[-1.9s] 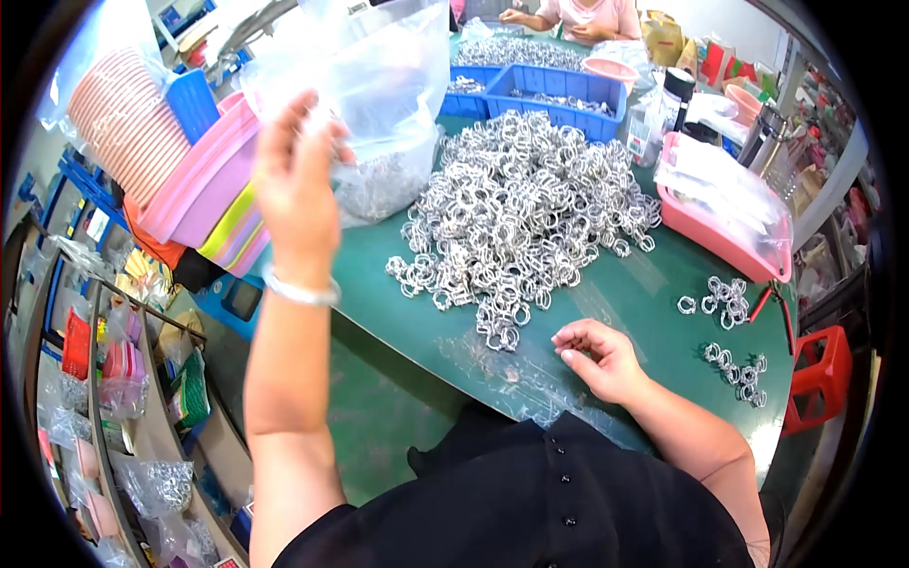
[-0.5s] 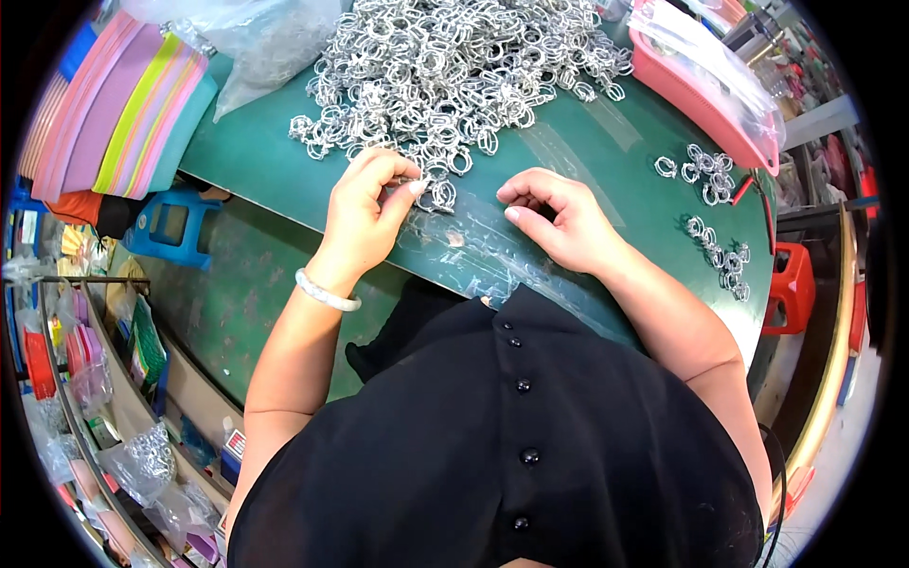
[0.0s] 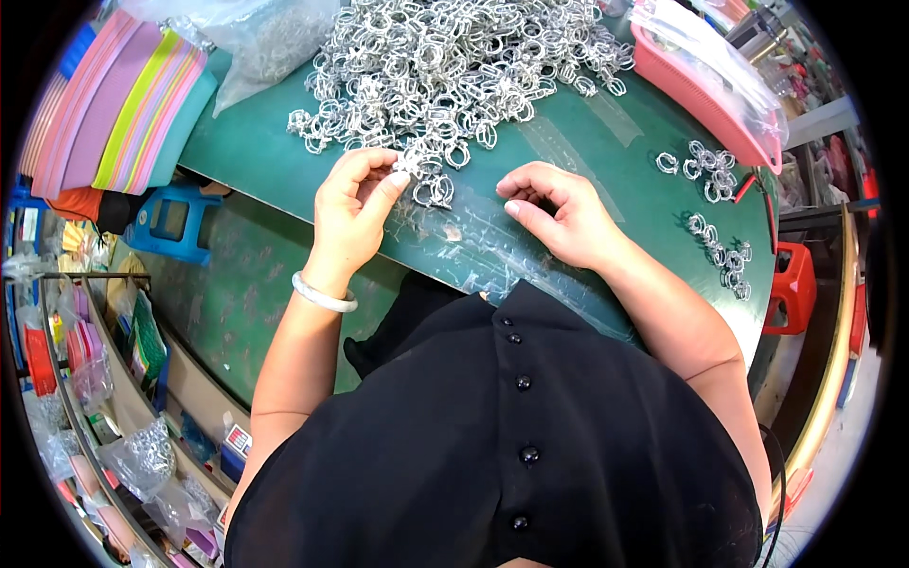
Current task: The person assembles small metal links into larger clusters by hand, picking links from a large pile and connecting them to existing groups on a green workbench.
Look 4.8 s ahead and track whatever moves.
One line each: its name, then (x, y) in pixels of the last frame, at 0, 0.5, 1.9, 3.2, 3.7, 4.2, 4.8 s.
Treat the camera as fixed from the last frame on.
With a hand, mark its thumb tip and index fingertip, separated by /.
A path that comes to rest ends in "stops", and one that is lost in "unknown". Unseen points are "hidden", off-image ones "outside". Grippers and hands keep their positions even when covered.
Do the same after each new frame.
silver metal ring link: (408, 165) (493, 208) (506, 196) (508, 187) (509, 189) (455, 197) (477, 230)
silver metal ring link: (435, 192) (435, 192) (435, 192) (435, 192) (435, 192) (435, 192) (512, 187)
left hand: (403, 179)/(398, 161) (476, 213)/(489, 189) (490, 199)/(504, 175) (485, 193)/(500, 168) (501, 208)/(488, 147) (437, 173)/(464, 158) (496, 187)/(513, 195)
right hand: (514, 209)/(506, 188) (502, 224)/(493, 184) (515, 214)/(509, 186) (530, 192)/(519, 176) (531, 199)/(522, 169) (509, 252)/(503, 207) (531, 207)/(520, 143)

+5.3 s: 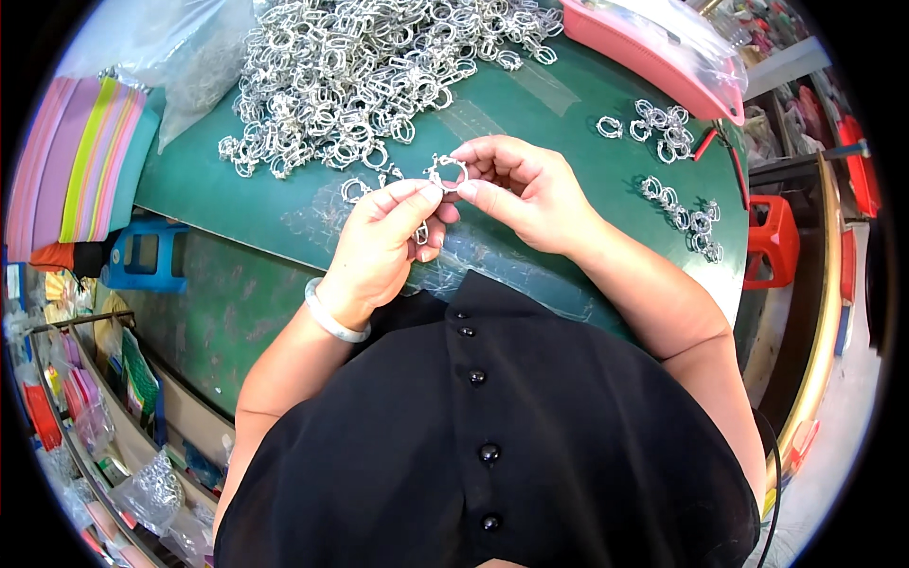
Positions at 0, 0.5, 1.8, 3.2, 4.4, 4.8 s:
silver metal ring link: (420, 231) (410, 225) (408, 213) (411, 214) (371, 230) (403, 220)
silver metal ring link: (447, 173) (452, 178) (451, 183) (447, 188) (410, 196) (454, 195)
left hand: (429, 189)/(451, 190) (421, 175)/(435, 189) (454, 205)/(440, 172) (457, 205)/(445, 173) (399, 221)/(397, 204) (439, 214)/(437, 184)
right hand: (465, 191)/(454, 163) (474, 189)/(458, 161) (470, 201)/(453, 150) (470, 204)/(451, 155) (460, 205)/(451, 177) (466, 210)/(444, 175)

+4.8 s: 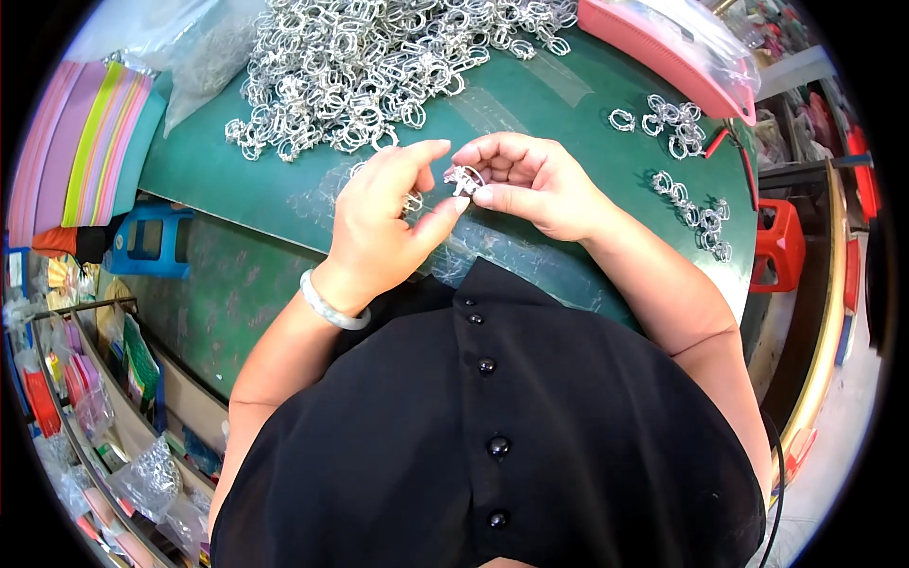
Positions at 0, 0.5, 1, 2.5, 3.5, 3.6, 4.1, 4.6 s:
silver metal ring link: (412, 204) (416, 211) (411, 210) (407, 197) (348, 196) (357, 215) (388, 217) (419, 220)
silver metal ring link: (464, 180) (466, 181) (463, 178) (462, 170) (353, 174) hidden hidden hidden
silver metal ring link: (400, 165) (400, 165) (400, 165) (400, 165) (400, 165) (400, 165) (410, 167) (456, 183)
left hand: (449, 200)/(448, 169) (462, 201)/(456, 171) (455, 198)/(451, 169) (449, 199)/(442, 150) (314, 165)/(348, 135) (368, 172)/(380, 149) (411, 190)/(412, 181) (450, 208)/(455, 182)
right hand: (477, 196)/(455, 161) (480, 193)/(455, 158) (480, 197)/(456, 158) (481, 189)/(468, 133) (470, 201)/(450, 174) (470, 206)/(449, 178) (474, 198)/(456, 170) (471, 198)/(451, 151)

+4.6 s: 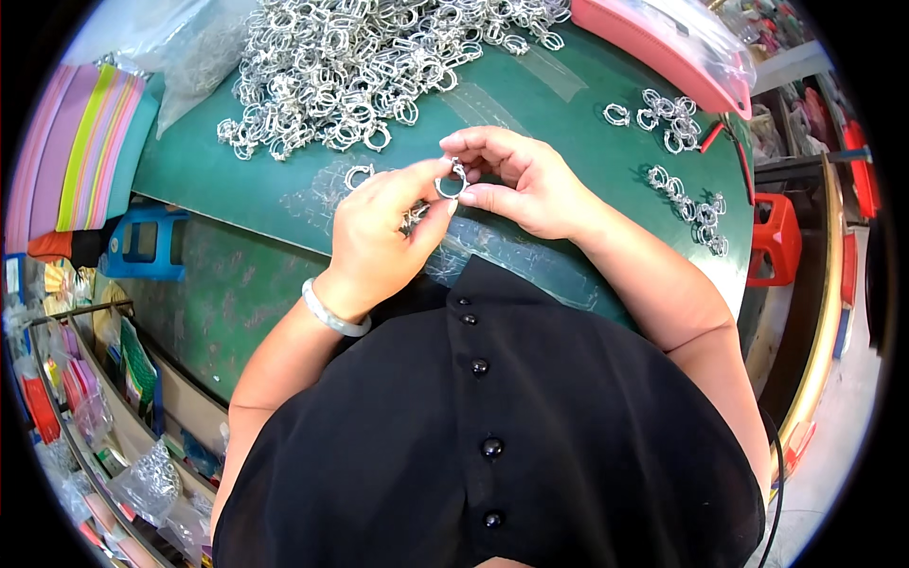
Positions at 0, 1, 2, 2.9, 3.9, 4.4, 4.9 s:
silver metal ring link: (413, 217) (405, 211) (297, 224) (369, 202) (393, 219) stops
silver metal ring link: (450, 179) (452, 172) (659, 105) hidden hidden hidden hidden
silver metal ring link: (359, 177) (359, 177) (359, 177) (413, 174) (444, 189) stops
silver metal ring link: (616, 114) (616, 114) (616, 114) (616, 114) (612, 112) (633, 99) (636, 102)
left hand: (445, 205)/(449, 178) (448, 202)/(439, 159) (292, 192)/(301, 167) (410, 193)/(397, 166) (424, 211)/(423, 179) unknown
right hand: (466, 195)/(444, 147) (469, 187)/(447, 137) (672, 113)/(654, 82) (442, 187)/(425, 153) (612, 129)/(620, 108) (646, 100)/(625, 115) (650, 98)/(623, 122)

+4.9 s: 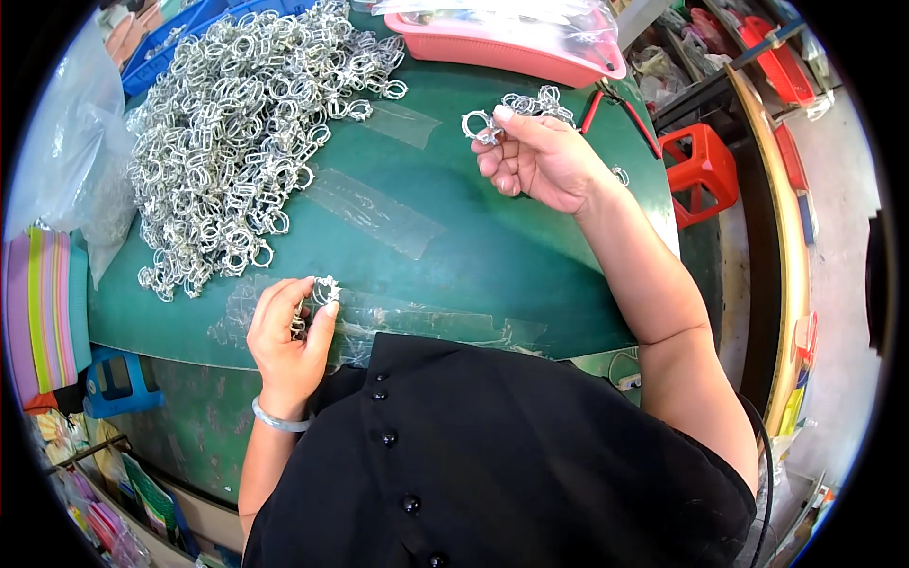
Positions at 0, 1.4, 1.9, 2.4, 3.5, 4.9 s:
silver metal ring link: (298, 327) hidden (297, 325) (298, 326) hidden (308, 298)
silver metal ring link: (325, 291) hidden (326, 290) (326, 289) hidden (330, 266)
silver metal ring link: (480, 126) (478, 118) (463, 141) (464, 143) (473, 147) (508, 151)
right hand: (501, 110)/(481, 147) (495, 137)/(487, 99) (478, 162)/(478, 95) (477, 164)/(479, 95) (478, 167)/(482, 91) (355, 273)/(330, 245)

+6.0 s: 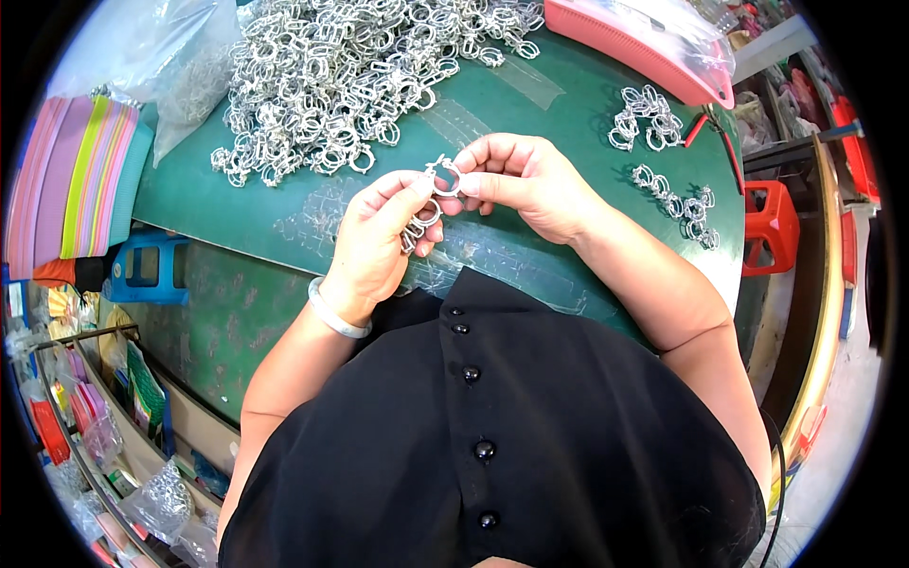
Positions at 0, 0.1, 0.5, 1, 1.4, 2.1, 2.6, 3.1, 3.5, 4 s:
silver metal ring link: (412, 233) (412, 232) (403, 205) (402, 203) (401, 204) (418, 224) hidden hidden hidden hidden
left hand: (420, 176)/(443, 184) (417, 177)/(442, 182) (443, 194)/(441, 175) (441, 198)/(439, 165) (434, 197)/(436, 160) (425, 181)/(444, 160) unknown
right hand: (464, 180)/(455, 173) (464, 180)/(455, 175) (465, 198)/(464, 175) (465, 201)/(455, 134) (467, 194)/(456, 136) (485, 206)/(455, 163) (482, 182)/(467, 160) (480, 172)/(468, 152) stops

